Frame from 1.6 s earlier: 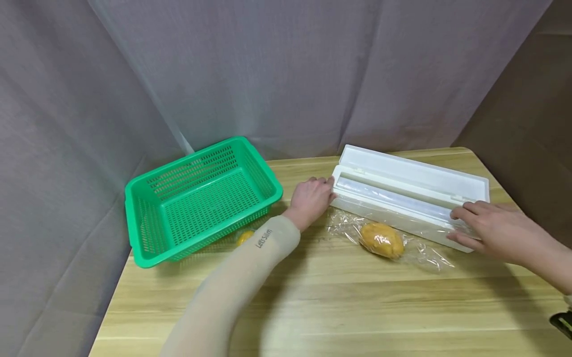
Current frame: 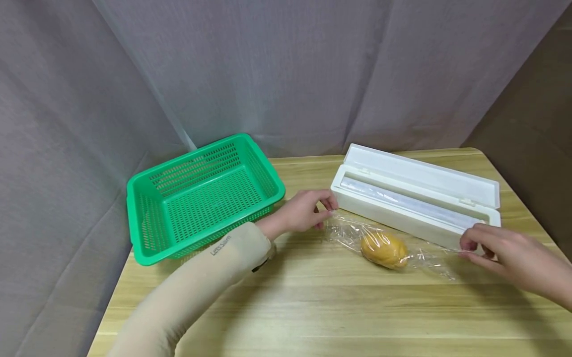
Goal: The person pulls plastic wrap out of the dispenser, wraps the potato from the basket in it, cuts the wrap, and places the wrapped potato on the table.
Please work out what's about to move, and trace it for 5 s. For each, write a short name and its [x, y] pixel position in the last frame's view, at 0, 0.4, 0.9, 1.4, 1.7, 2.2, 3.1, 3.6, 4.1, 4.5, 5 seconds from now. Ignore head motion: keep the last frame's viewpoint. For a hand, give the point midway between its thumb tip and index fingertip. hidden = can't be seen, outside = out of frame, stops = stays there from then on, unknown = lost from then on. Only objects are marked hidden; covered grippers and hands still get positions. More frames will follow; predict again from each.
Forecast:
large yellow potato: [384, 249] [385, 250] [385, 251] [384, 248] [385, 249] [386, 248] [370, 250] [351, 252] [342, 257] stops
sheet of clear plastic wrap: [390, 246] [390, 249] [390, 251] [387, 247] [387, 248] [386, 247] [371, 250] [351, 252] [342, 258] stops
left hand: [343, 213] [340, 223] [336, 236] [335, 237] [336, 234] [380, 233] [371, 248] [352, 254] [342, 259] [349, 257] [346, 256]
right hand: [470, 257] [465, 264] [462, 276] [448, 275] [449, 267] [423, 254] [393, 249] [373, 243] [382, 246] [379, 234] [372, 227]

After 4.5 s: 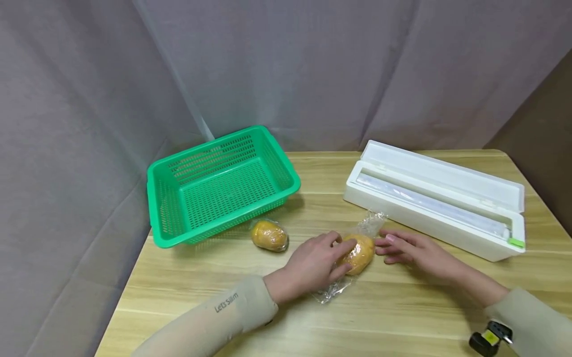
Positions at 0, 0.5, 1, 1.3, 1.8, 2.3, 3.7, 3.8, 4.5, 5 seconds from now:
right hand: [393, 233] [386, 225] [380, 213] [375, 212] [367, 227] [365, 243] [367, 242] [369, 241] [391, 241] [387, 259]

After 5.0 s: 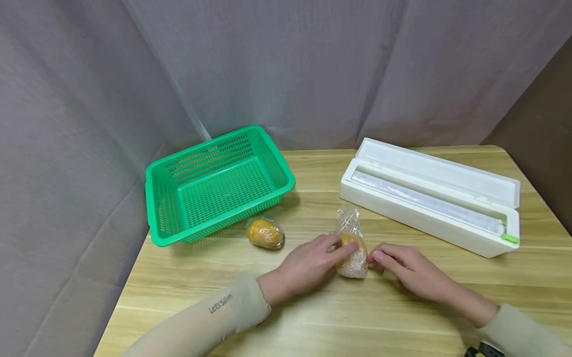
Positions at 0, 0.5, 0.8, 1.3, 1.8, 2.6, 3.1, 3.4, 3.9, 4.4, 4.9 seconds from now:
left hand: [355, 250] [359, 261] [357, 263] [356, 265] [356, 266] [356, 265] [358, 261] [356, 258] [355, 257] [354, 261] [348, 256]
right hand: [381, 257] [382, 234] [374, 222] [370, 217] [369, 211] [360, 212] [360, 231] [360, 238] [358, 247] [359, 246] [363, 225]

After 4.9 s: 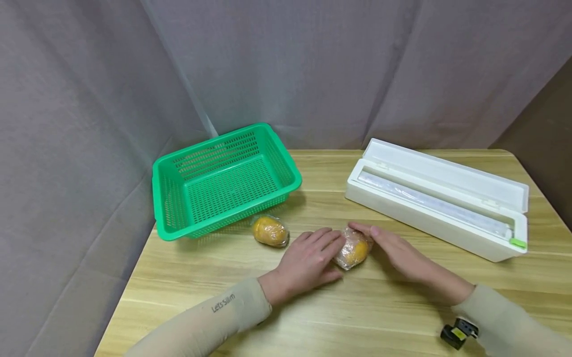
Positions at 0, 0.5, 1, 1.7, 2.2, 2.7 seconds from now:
large yellow potato: [353, 249] [346, 244] [346, 244] [342, 238] [338, 234] hidden
sheet of clear plastic wrap: [353, 249] [346, 243] [346, 243] [342, 237] [338, 234] hidden
left hand: [353, 256] [346, 242] [343, 235] [337, 233] [331, 231] unknown
right hand: [369, 225] [365, 234] [365, 238] [361, 230] [354, 232] unknown

